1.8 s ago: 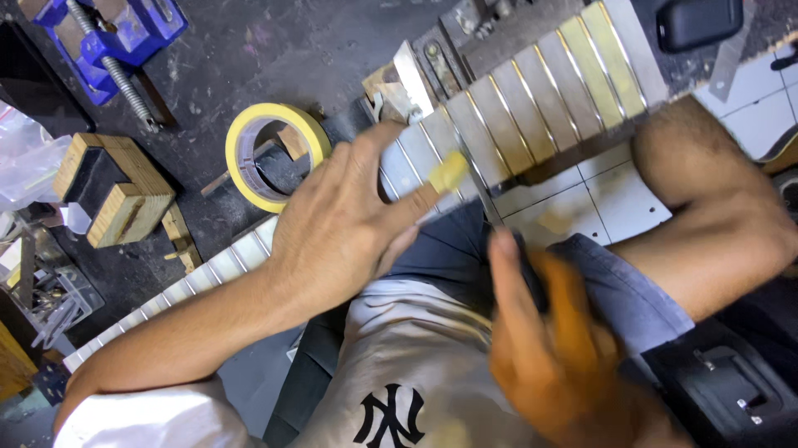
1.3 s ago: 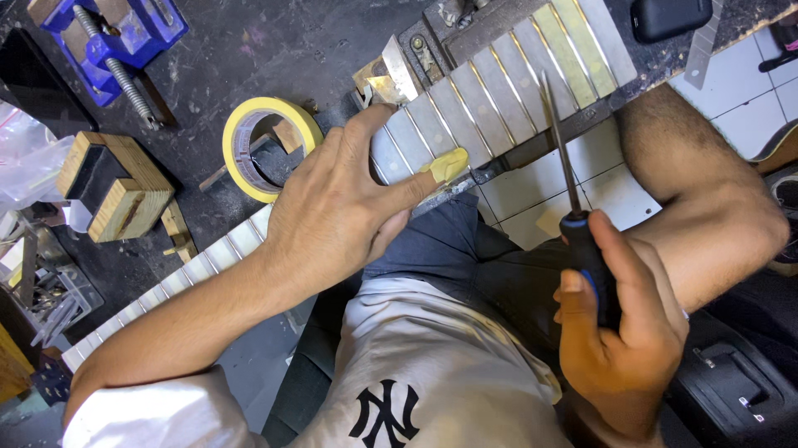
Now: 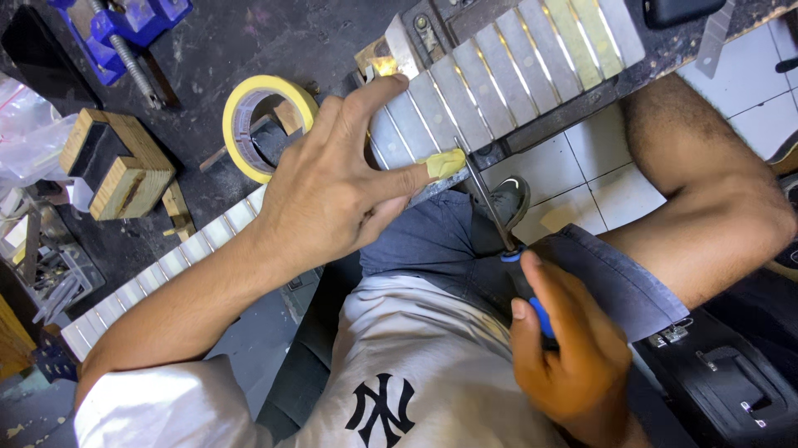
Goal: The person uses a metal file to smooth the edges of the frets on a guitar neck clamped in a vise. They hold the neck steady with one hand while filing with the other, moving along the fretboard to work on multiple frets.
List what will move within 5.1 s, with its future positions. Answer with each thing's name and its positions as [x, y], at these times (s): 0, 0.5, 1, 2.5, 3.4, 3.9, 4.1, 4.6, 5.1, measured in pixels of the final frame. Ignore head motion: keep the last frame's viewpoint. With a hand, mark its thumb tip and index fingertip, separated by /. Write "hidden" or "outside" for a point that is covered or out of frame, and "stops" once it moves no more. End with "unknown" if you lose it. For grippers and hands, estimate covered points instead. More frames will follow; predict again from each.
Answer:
metal file with black and blue handle: [503, 234] [494, 209] [500, 230] [505, 203] [525, 206] [506, 165] [530, 220] [529, 218] [538, 201]
left hand: [420, 179]/[429, 173] [412, 181]/[440, 161] [417, 178]/[431, 167] [409, 187]/[432, 169] [405, 169]/[460, 150] [416, 163]/[464, 151] [406, 175]/[456, 158] [411, 163]/[459, 155] [416, 163]/[460, 153]
right hand: [528, 299]/[532, 259] [518, 277]/[522, 234] [524, 294]/[529, 256] [534, 277]/[533, 229] [560, 279]/[558, 222] [546, 246]/[541, 186] [558, 279]/[556, 226] [566, 288]/[564, 231] [568, 270]/[566, 215]

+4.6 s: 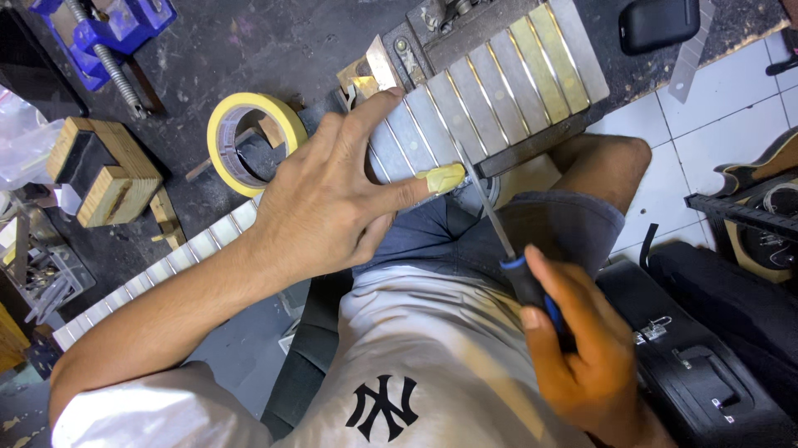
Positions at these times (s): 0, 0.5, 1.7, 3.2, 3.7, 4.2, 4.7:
metal file with black and blue handle: [504, 240] [512, 226] [490, 222] [496, 218] [477, 166] [484, 179] [475, 165]
left hand: [392, 187]/[437, 181] [396, 187]/[438, 180] [400, 188]/[438, 180] [390, 195]/[428, 165] [392, 203]/[425, 147] stops
right hand: [536, 309]/[536, 254] [538, 293]/[537, 241] [517, 287]/[516, 232] [530, 287]/[524, 226] [515, 244]/[502, 176] [525, 264]/[517, 196] [515, 249]/[509, 177]

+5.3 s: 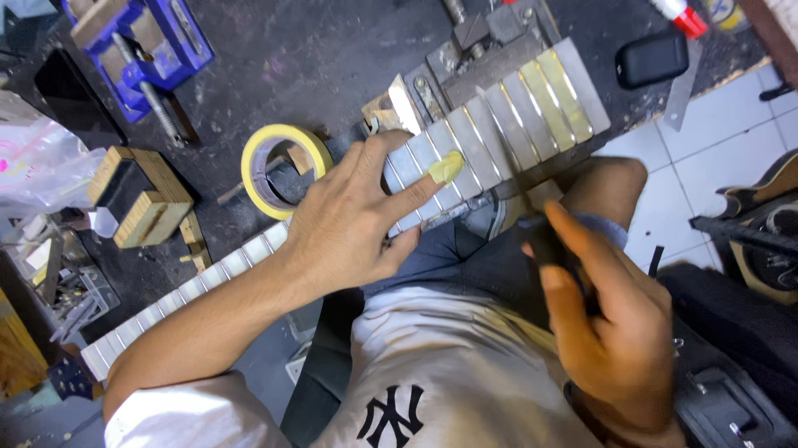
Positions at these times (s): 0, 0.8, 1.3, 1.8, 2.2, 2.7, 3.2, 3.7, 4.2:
metal file with black and blue handle: [524, 203] [534, 241] [494, 244] [475, 189] [470, 182] [500, 240] [472, 187] [499, 242] [509, 256]
left hand: [413, 227]/[440, 174] [411, 231]/[432, 183] [411, 224]/[433, 201] [410, 229]/[441, 181] [409, 228]/[439, 180] [411, 222]/[438, 193] [412, 223]/[444, 174] [414, 221]/[435, 189] [412, 218]/[440, 188]
right hand: [550, 268]/[548, 211] [565, 317]/[562, 255] [512, 312]/[518, 263] [498, 266]/[485, 213] [488, 264]/[478, 207] [530, 316]/[500, 272] [494, 277]/[480, 215] [516, 312]/[507, 256] [522, 324]/[518, 268]

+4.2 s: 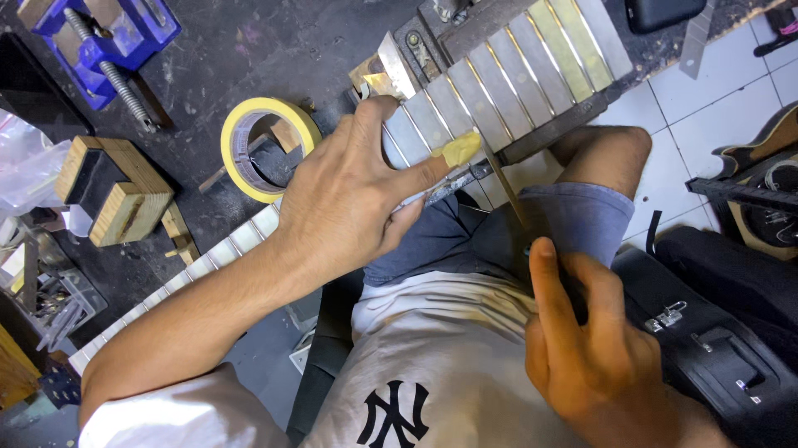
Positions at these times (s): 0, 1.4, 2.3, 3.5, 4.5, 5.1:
metal file with black and blue handle: [524, 225] [587, 217] [498, 233] [453, 178] [476, 220] [479, 228]
left hand: [414, 191]/[444, 154] [442, 191]/[405, 79] [409, 219]/[400, 159] [398, 210]/[406, 162] [400, 211]/[414, 159] [400, 211]/[404, 169]
right hand: [541, 297]/[534, 237] [613, 287]/[624, 223] [533, 309]/[531, 243] [491, 267]/[477, 205] [504, 291]/[499, 230] [510, 289]/[499, 236]

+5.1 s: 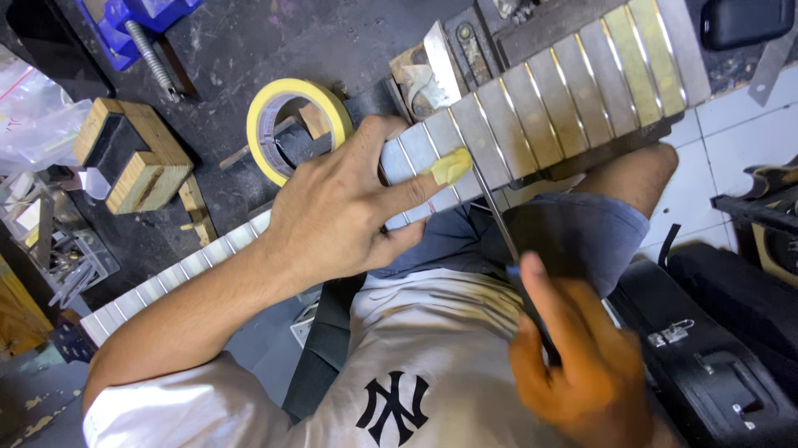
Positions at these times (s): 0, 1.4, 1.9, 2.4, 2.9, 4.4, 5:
metal file with black and blue handle: [509, 245] [510, 245] [505, 229] [507, 236] [518, 259] [531, 202] [506, 232]
left hand: [427, 216]/[436, 173] [421, 216]/[439, 179] [428, 217]/[434, 156] [431, 212]/[434, 154] [441, 221]/[440, 187] [435, 217]/[441, 136] [442, 216]/[441, 172]
right hand: [533, 312]/[530, 257] [539, 326]/[537, 262] [534, 306]/[530, 245] [532, 303]/[528, 244] [548, 333]/[542, 269] [564, 286]/[561, 216] [538, 302]/[530, 239]

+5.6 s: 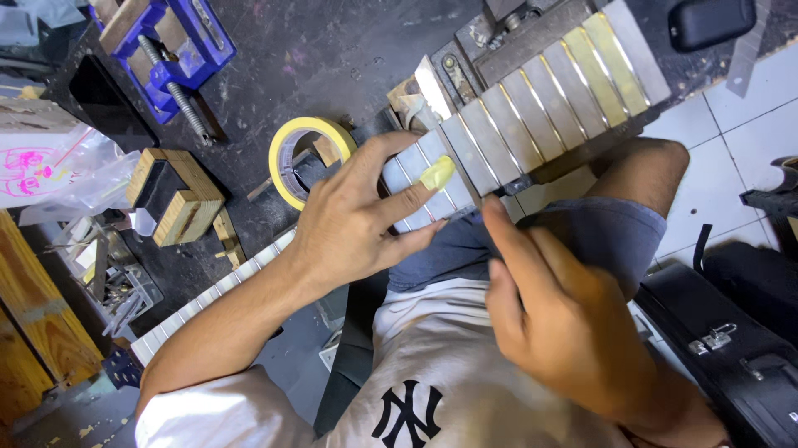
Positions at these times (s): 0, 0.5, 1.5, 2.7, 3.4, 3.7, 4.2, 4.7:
metal file with black and blue handle: [475, 197] [496, 216] [486, 211] [512, 250] [502, 240] [503, 239] [492, 219] [484, 212]
left hand: [446, 223]/[438, 180] [433, 220]/[442, 192] [437, 222]/[436, 192] [434, 223]/[436, 191] [436, 223]/[439, 198] [437, 222]/[440, 203] [433, 226]/[444, 206] [434, 227]/[435, 180]
right hand: [506, 270]/[496, 205] [536, 294]/[523, 230] [521, 284]/[512, 223] [549, 316]/[537, 256] [538, 301]/[532, 249] [537, 309]/[528, 249] [528, 288]/[520, 228] [515, 285]/[507, 220]

